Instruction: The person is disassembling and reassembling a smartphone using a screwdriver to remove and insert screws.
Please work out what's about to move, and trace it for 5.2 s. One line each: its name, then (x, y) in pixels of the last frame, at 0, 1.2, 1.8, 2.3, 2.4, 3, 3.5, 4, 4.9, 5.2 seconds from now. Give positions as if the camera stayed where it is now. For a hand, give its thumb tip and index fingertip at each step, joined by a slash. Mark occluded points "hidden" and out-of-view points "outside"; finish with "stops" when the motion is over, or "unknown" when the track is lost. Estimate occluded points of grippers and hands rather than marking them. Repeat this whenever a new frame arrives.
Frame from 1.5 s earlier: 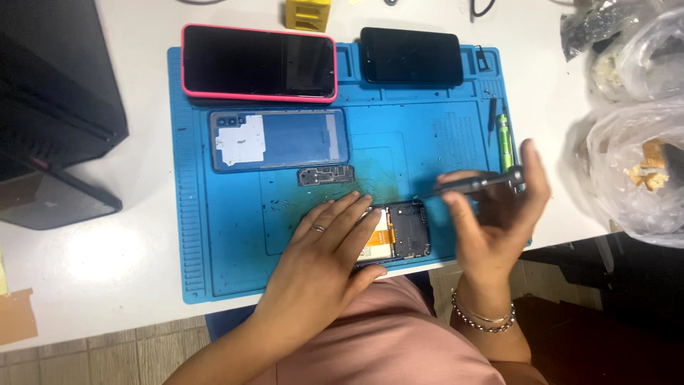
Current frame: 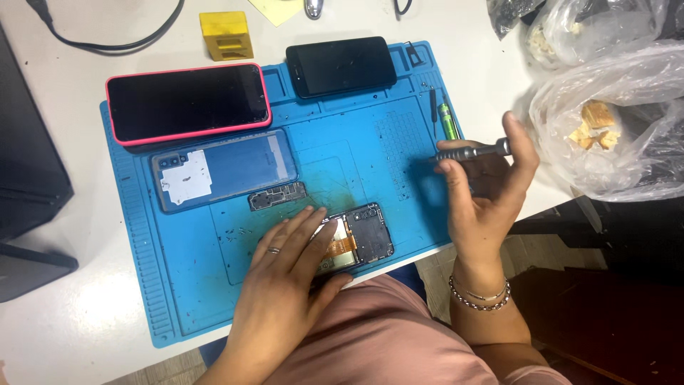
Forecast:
silver precision screwdriver: (468, 153) (397, 186) (387, 186) (390, 187) (391, 187) (391, 188) (388, 191) (373, 204) (363, 204) (365, 201)
right hand: (447, 157)/(508, 119) (386, 193)/(416, 148) (376, 192)/(403, 148) (379, 192)/(407, 149) (379, 192)/(408, 149) (379, 196)/(409, 153) (372, 204)/(404, 151) (350, 216)/(375, 178) (361, 214)/(370, 166) (356, 213)/(376, 162)

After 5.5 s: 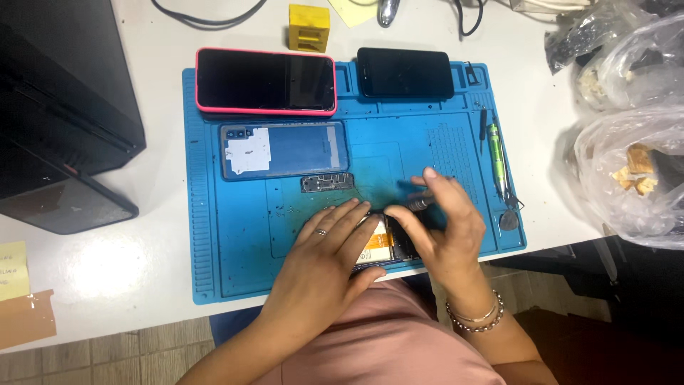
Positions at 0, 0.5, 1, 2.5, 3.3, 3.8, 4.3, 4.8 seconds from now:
silver precision screwdriver: (417, 203) (416, 195) (415, 197) (414, 192) (473, 175) (473, 183) (482, 188) (471, 228)
left hand: (384, 270)/(376, 217) (384, 272)/(376, 217) (382, 274)/(375, 218) (380, 273)/(375, 219) (378, 269)/(375, 222) (380, 263)/(382, 223) (410, 273)/(433, 250) (421, 286)/(432, 257)
right hand: (389, 212)/(427, 176) (399, 210)/(432, 161) (411, 212)/(430, 160) (388, 203)/(433, 156) (470, 177)/(516, 132) (462, 185)/(520, 140) (462, 193)/(506, 151) (453, 235)/(487, 201)

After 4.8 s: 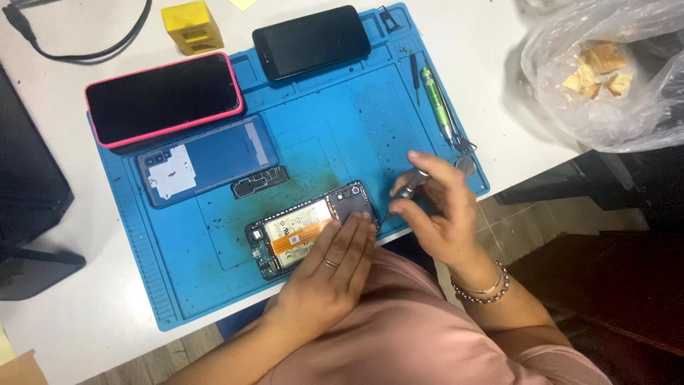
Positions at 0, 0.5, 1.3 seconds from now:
silver precision screwdriver: (407, 189) (406, 198) (397, 228)
right hand: (393, 201)/(415, 157) (392, 209)/(416, 171) (393, 241)/(404, 211)

